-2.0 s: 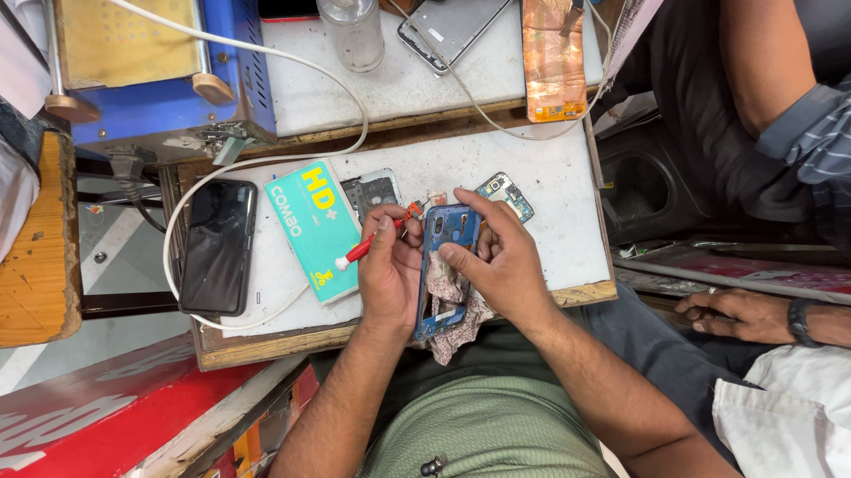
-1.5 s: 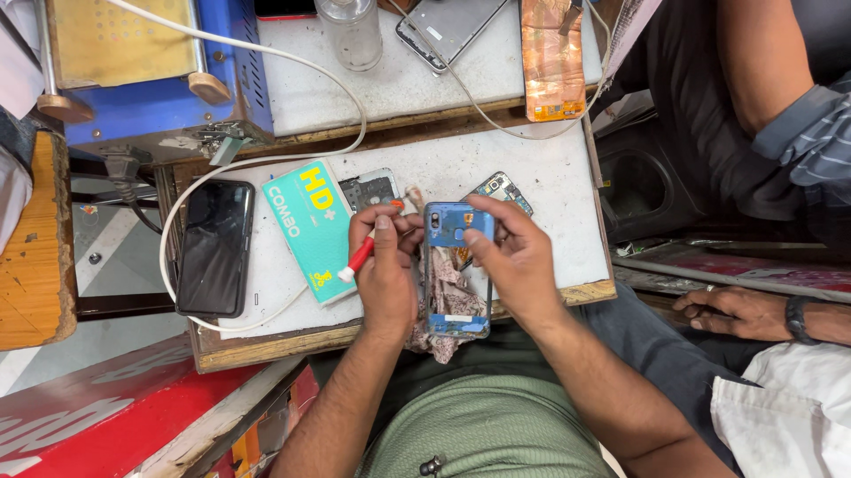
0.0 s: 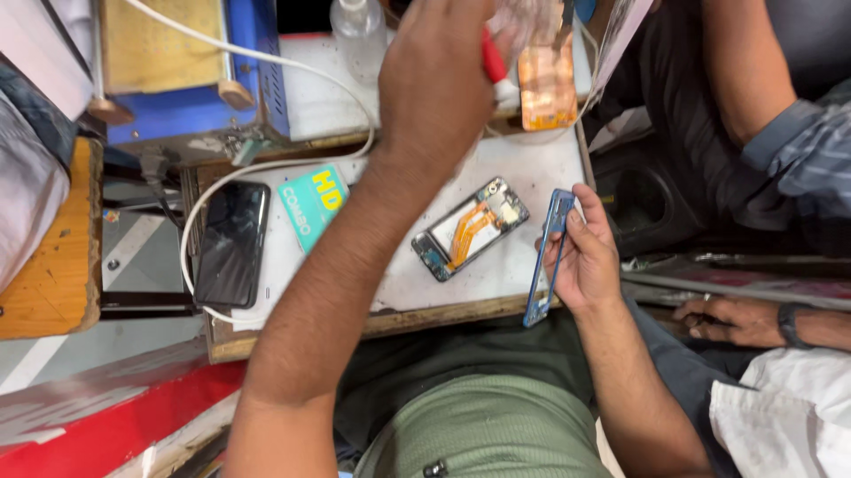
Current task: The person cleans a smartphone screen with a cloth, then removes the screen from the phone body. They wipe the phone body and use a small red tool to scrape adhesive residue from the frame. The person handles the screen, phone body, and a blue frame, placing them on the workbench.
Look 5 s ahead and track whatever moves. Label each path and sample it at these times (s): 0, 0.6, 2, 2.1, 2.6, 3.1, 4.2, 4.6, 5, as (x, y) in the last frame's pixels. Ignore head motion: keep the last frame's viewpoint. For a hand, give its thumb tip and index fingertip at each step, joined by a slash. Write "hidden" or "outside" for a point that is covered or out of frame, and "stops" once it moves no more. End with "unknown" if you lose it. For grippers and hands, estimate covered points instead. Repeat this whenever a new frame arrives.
blue phone frame: (548, 258) (505, 252) (502, 242) (496, 241) (474, 233) (469, 233) (471, 234) (473, 227) (429, 185)
pink floral cloth: (525, 24) (489, 41) stops
small red screwdriver: (493, 58) (352, 301) (296, 263) stops
left hand: (495, 48)/(483, 16) (354, 289)/(354, 263) (473, 296)/(462, 242) (469, 293)/(456, 240) (462, 289)/(447, 234) (459, 289)/(441, 242) (457, 289)/(437, 249) (458, 280)/(435, 239) (419, 233)/(397, 191)
right hand: (574, 214)/(577, 189) (533, 213)/(533, 182) (535, 230)/(547, 216) (533, 228)/(540, 209) (519, 233)/(520, 209) (513, 240)/(512, 217) (506, 242)/(504, 220) (522, 231)/(525, 201) (532, 223)/(531, 199)

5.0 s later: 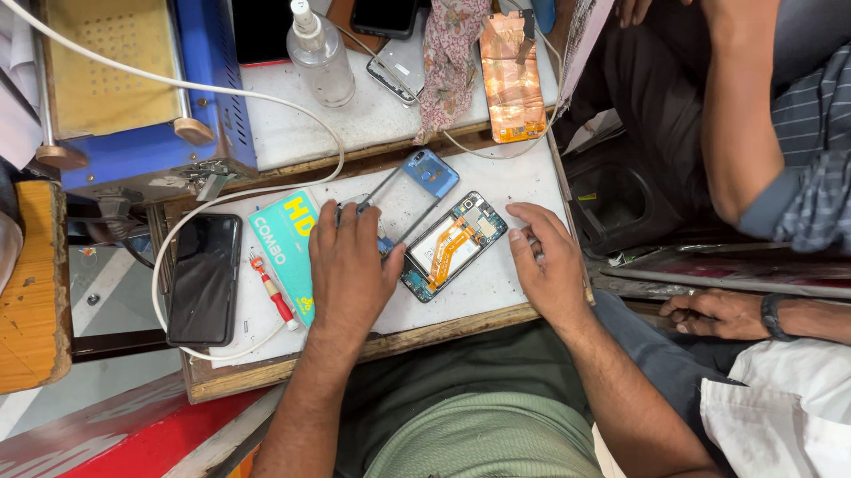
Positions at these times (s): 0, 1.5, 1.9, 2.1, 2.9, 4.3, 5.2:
left hand: (400, 250)/(373, 210) (448, 298)/(425, 242) (448, 295)/(424, 245) (448, 294)/(423, 242) (449, 294)/(427, 248) (453, 294)/(415, 246) (448, 278)/(421, 252)
right hand: (512, 233)/(508, 209) (507, 243)/(496, 224) (501, 254)/(486, 234) (501, 252)/(487, 233) (503, 255)/(485, 234) (507, 244)/(518, 197) (500, 257)/(509, 212)

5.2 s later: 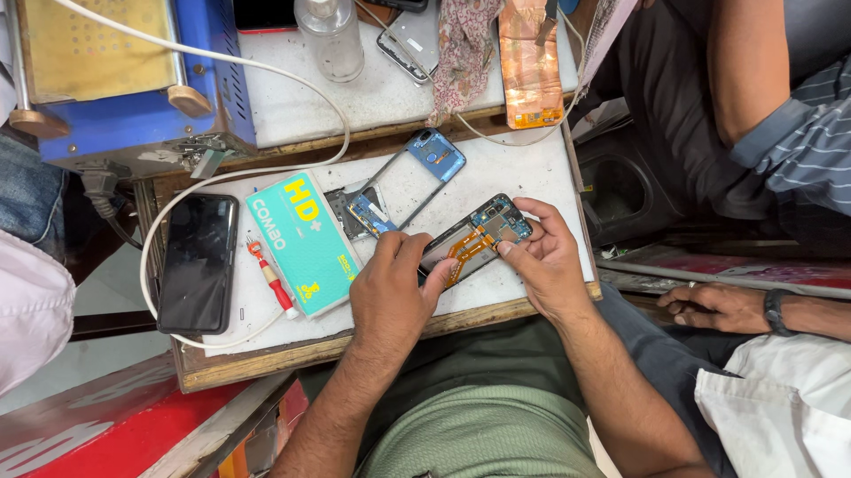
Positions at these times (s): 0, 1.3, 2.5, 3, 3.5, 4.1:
left hand: (452, 268)/(425, 240) (485, 255)/(461, 206) stops

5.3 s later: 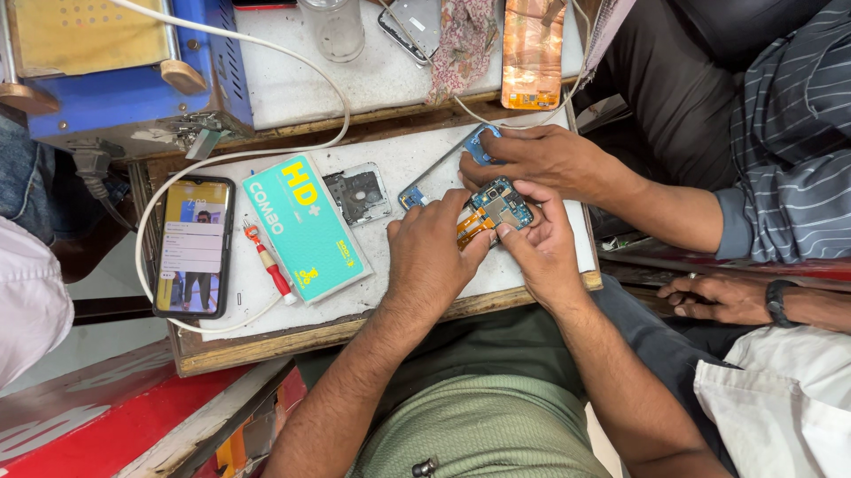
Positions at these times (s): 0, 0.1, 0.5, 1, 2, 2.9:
opened phone body with orange flex cables: (480, 220) (480, 220) (478, 223) (479, 224) (477, 219) (487, 193)
left hand: (493, 241)/(467, 199) (493, 240)/(467, 198) (492, 240)/(466, 200) (491, 243)/(467, 202) (491, 236)/(464, 202) (445, 226)/(424, 202)
right hand: (501, 228)/(515, 185) (501, 228)/(516, 186) (501, 230)/(517, 187) (502, 234)/(519, 189) (511, 227)/(516, 188) (467, 220)/(482, 161)

